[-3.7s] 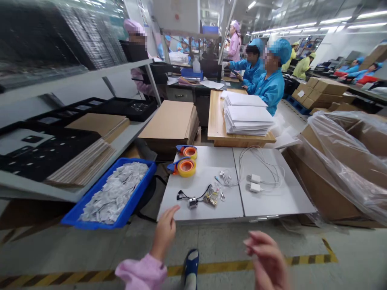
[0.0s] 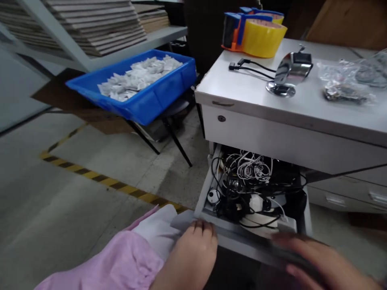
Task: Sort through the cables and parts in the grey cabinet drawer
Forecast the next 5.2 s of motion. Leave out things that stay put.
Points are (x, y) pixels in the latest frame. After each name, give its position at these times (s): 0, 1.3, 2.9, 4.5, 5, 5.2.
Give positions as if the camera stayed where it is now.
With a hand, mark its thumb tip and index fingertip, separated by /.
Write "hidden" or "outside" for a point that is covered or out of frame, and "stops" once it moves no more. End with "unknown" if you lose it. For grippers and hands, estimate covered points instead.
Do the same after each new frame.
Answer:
grey drawer with cables: (254, 211) (255, 202) stops
tangled black and white cables: (249, 179) (242, 176) (236, 175) (242, 176) (249, 180) (250, 180)
white masking tape roll: (261, 224) (271, 200) (266, 225) (256, 222) stops
white power adapter: (287, 226) (287, 226) (287, 226) (281, 198) hidden hidden
left hand: (205, 245)/(213, 231) (237, 212)/(222, 199) (244, 169)/(254, 160) (228, 173)/(229, 172) (207, 187)/(231, 165) (242, 168)/(269, 158)

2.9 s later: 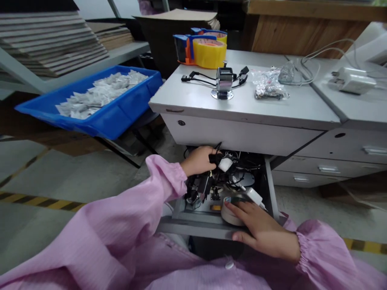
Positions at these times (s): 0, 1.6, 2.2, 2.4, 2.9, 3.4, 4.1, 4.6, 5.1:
tangled black and white cables: (209, 173) (213, 173) (217, 174) (216, 174) (228, 178) (223, 181) (222, 177) (219, 178) (223, 179)
white masking tape roll: (235, 210) (227, 211) stops
white power adapter: (254, 197) (249, 186) hidden hidden hidden (252, 210) stops
left hand: (214, 166)/(223, 157) (199, 173)/(201, 171) (180, 188)/(199, 164) (203, 165)/(222, 152) (236, 170)/(235, 169) (225, 167)/(226, 170) (223, 168)/(221, 171) (224, 167)/(221, 170) (225, 165)/(223, 168)
right hand: (230, 240)/(225, 204) (250, 176)/(254, 160) (221, 197)/(226, 163) (221, 188)/(225, 165) (236, 195)/(228, 182) (241, 178)/(233, 169) (236, 162)/(233, 163) (234, 159)/(234, 160) unknown

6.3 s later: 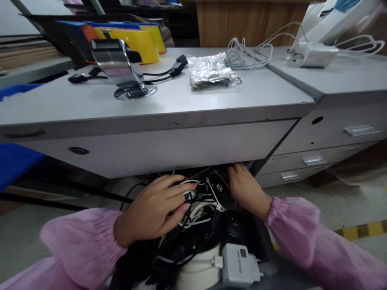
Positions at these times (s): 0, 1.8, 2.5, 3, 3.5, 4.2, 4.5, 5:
tangled black and white cables: (187, 224) (169, 228) (182, 216) (180, 218) (174, 229) (182, 228) (182, 229) (182, 221)
small clear parts packet: hidden hidden (269, 114) (269, 82) stops
left hand: (184, 201)/(190, 203) (183, 209)/(188, 207) (175, 206)/(185, 207) (175, 207)/(185, 208) (181, 204)/(187, 200) (184, 207)/(188, 203) (179, 215)/(192, 201) (157, 219)/(160, 192)
right hand: (230, 180)/(225, 177) (229, 173)/(228, 173) (279, 115)/(270, 110) (250, 190)/(231, 180) (223, 204)/(225, 182) (221, 180)/(221, 180) (220, 179)/(221, 177) (221, 189)/(217, 179)

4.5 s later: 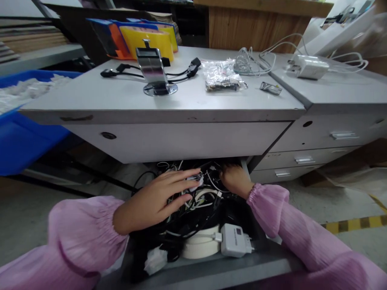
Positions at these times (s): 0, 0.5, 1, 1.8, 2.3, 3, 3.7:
tangled black and white cables: (190, 205) (187, 204) (183, 201) (189, 209) (195, 218) (207, 216) (206, 217)
left hand: (188, 194)/(198, 184) (167, 198)/(167, 178) (196, 214)/(197, 190) (182, 224)/(191, 190) (163, 237)/(180, 205) (170, 215)/(170, 188) (174, 212)/(171, 190)
right hand: (220, 171)/(221, 170) (221, 179)/(218, 170) (166, 195)/(165, 194) (187, 188)/(186, 184) (185, 183)/(183, 175) (194, 184)/(195, 177) (192, 183)/(198, 180)

